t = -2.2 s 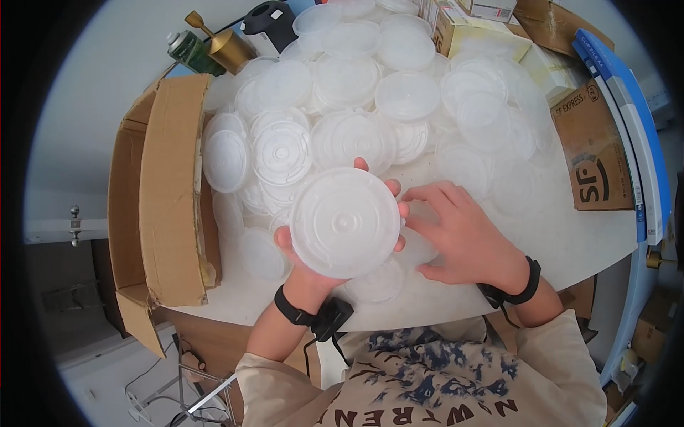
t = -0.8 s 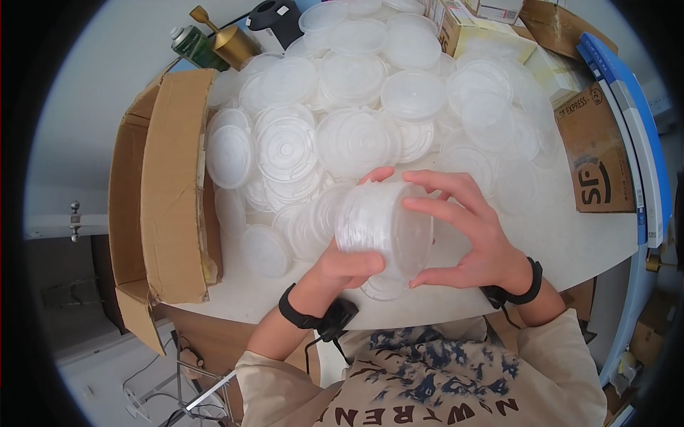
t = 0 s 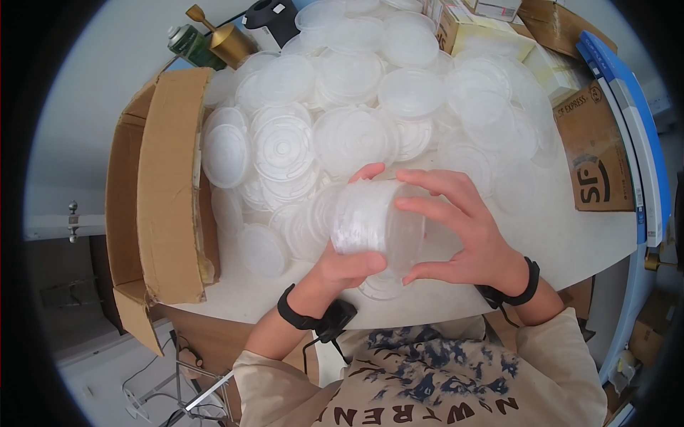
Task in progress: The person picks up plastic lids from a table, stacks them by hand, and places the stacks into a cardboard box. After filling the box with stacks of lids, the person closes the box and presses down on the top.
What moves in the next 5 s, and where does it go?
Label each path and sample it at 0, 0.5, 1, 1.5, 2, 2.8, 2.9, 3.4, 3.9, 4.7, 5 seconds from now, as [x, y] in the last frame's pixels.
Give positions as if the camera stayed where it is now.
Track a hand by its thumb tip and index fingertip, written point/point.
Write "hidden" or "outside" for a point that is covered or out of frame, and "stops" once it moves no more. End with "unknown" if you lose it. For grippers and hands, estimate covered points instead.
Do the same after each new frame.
stack of translucent plastic lids: [371, 225] [341, 218] [348, 220] [347, 221] [303, 203] [375, 229] [378, 229] stops
translucent round plastic lid: [405, 230] [360, 217] [367, 220] [366, 221] [308, 201] hidden hidden hidden hidden hidden hidden
translucent round plastic lid: [381, 282] [381, 282] [385, 279] [385, 283] [404, 260] [421, 232] [423, 231] [415, 232] [414, 233] [416, 228] [420, 230]
left hand: [376, 256]/[378, 161] [323, 265]/[325, 144] [328, 265]/[331, 144] [326, 265]/[335, 144] [250, 246]/[275, 142] [384, 272]/[373, 165] [385, 273]/[375, 164] [383, 269]/[372, 163] [380, 266]/[374, 161] [385, 263]/[375, 167] [389, 259]/[379, 163]
right hand: [408, 278]/[400, 204] [424, 295]/[385, 262] [420, 287]/[382, 256] [420, 302]/[377, 275] [422, 291]/[391, 217] [411, 283]/[419, 174] [413, 282]/[418, 177] [411, 282]/[415, 178] [407, 287]/[412, 180] [406, 285]/[407, 180] [407, 282]/[403, 186]

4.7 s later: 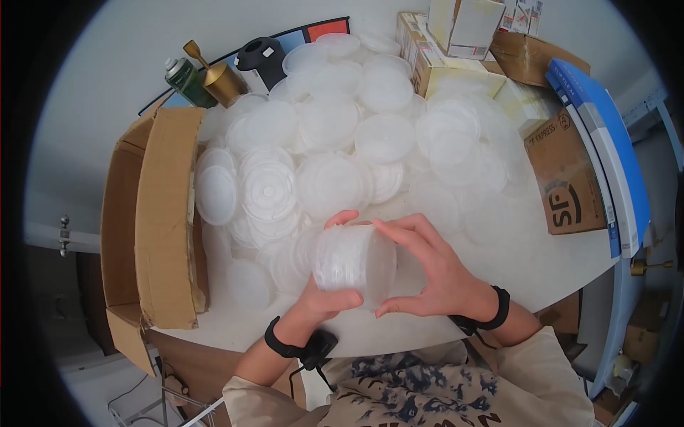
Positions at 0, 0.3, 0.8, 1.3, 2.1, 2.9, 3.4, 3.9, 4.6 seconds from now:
stack of translucent plastic lids: [353, 264] [354, 264] [354, 266] [357, 266] [355, 264] [340, 254] stops
translucent round plastic lid: [379, 267] [381, 268] [381, 273] [383, 273] [377, 268] [342, 254] stops
left hand: [358, 296]/[351, 210] [361, 292]/[354, 207] [361, 296]/[362, 219] [364, 294]/[362, 229] [349, 291]/[356, 209] [278, 254]/[347, 202] stops
right hand: [379, 315]/[376, 223] [380, 312]/[372, 230] [383, 314]/[362, 242] [385, 314]/[360, 242] [392, 309]/[383, 214] [425, 246]/[410, 197] [430, 240]/[418, 185] [434, 237]/[420, 183] [432, 234]/[421, 185]

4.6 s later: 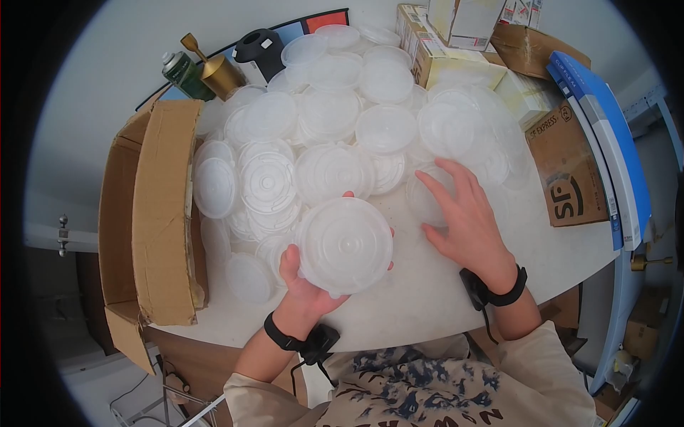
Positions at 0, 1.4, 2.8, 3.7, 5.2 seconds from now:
stack of translucent plastic lids: [344, 246] [359, 254] [360, 258] [371, 262] [374, 244]
translucent round plastic lid: [434, 195] [395, 261] [387, 260] [380, 266] hidden
left hand: [282, 241]/[352, 194] [362, 282]/[362, 199] [359, 281]/[356, 197] [328, 259]/[383, 224] [318, 230]/[382, 208]
right hand: [434, 224]/[423, 175] [399, 298]/[385, 238] [390, 310]/[371, 235] [388, 306]/[365, 253] [463, 190]/[475, 133]

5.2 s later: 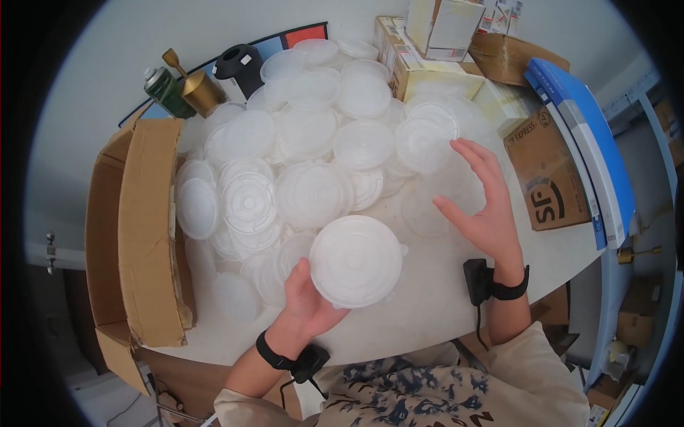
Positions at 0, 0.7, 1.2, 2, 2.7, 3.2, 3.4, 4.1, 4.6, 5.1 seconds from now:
stack of translucent plastic lids: [356, 262] [355, 258] [372, 252] [378, 253] [380, 257] [380, 257] [381, 255] [384, 266] [393, 280] [393, 281]
translucent round plastic lid: [457, 184] [438, 183] [431, 201] [388, 251] [384, 256] [383, 256] [383, 254] hidden hidden hidden
left hand: [299, 251]/[362, 225] [294, 231]/[364, 230] [327, 264]/[362, 229] [369, 290]/[353, 219] [388, 309]/[353, 215] [388, 304]/[352, 215] [388, 304]/[351, 215] [379, 311]/[349, 216] [384, 329]/[366, 227] [384, 328]/[367, 226]
right hand: [442, 203]/[452, 147] [440, 206]/[440, 156] [430, 239]/[431, 167] [401, 289]/[378, 235] [398, 294]/[379, 217] [397, 294]/[378, 215] [396, 294]/[379, 216] [420, 231]/[425, 169] [436, 218]/[450, 152] [429, 231]/[432, 163]

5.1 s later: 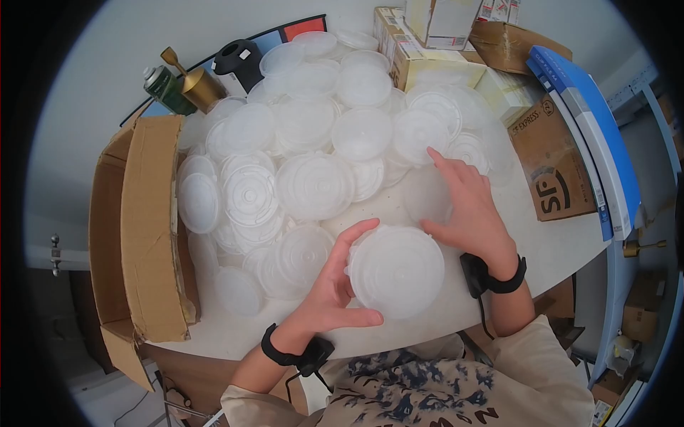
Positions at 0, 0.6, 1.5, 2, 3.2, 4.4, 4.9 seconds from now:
stack of translucent plastic lids: [395, 271] [395, 271] [383, 267] [393, 265] [385, 252] stops
translucent round plastic lid: [431, 194] [425, 197] [421, 197] [437, 206] [399, 245] [392, 247] [387, 251]
left hand: [386, 320]/[369, 216] [385, 319]/[367, 216] [366, 314]/[357, 212] [388, 307]/[374, 217] [380, 287]/[362, 209] [370, 274]/[357, 208] [369, 280]/[357, 208]
right hand: [433, 221]/[435, 151] [424, 227]/[424, 158] [423, 227]/[421, 153] [446, 245]/[431, 153] [414, 289]/[393, 200] [414, 296]/[391, 226] [410, 306]/[380, 233]

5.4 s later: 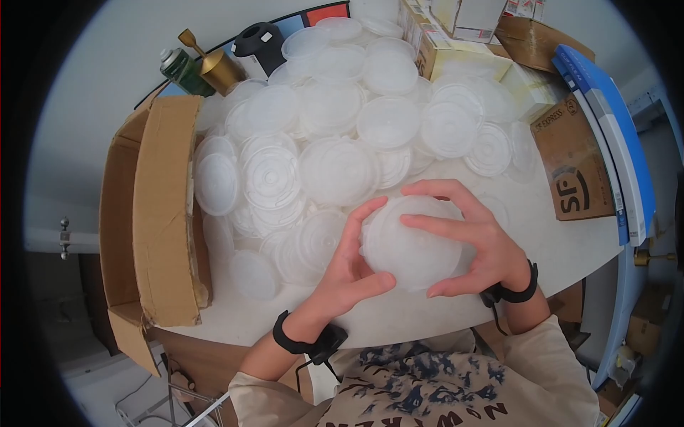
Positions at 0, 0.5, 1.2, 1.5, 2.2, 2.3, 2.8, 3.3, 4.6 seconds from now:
stack of translucent plastic lids: [410, 241] [412, 242] [406, 239] [406, 237] [412, 242] [410, 242] [408, 243] [411, 241] [418, 263]
translucent round plastic lid: [485, 216] [485, 216] [485, 216] [486, 219] [477, 230] [456, 242] [432, 246] [426, 242] hidden
left hand: [399, 276]/[380, 194] [398, 278]/[380, 193] [384, 268]/[374, 196] [381, 266]/[374, 197] [406, 277]/[383, 197] [410, 278]/[386, 198] [411, 277]/[386, 199] [408, 277]/[385, 197] [389, 298]/[392, 203]
right hand: [428, 294]/[405, 223] [428, 292]/[406, 222] [456, 270]/[452, 185] [477, 247]/[477, 195] [474, 266]/[464, 193] [464, 277]/[450, 207] [436, 280]/[418, 223] [430, 288]/[415, 218] [462, 274]/[453, 202]

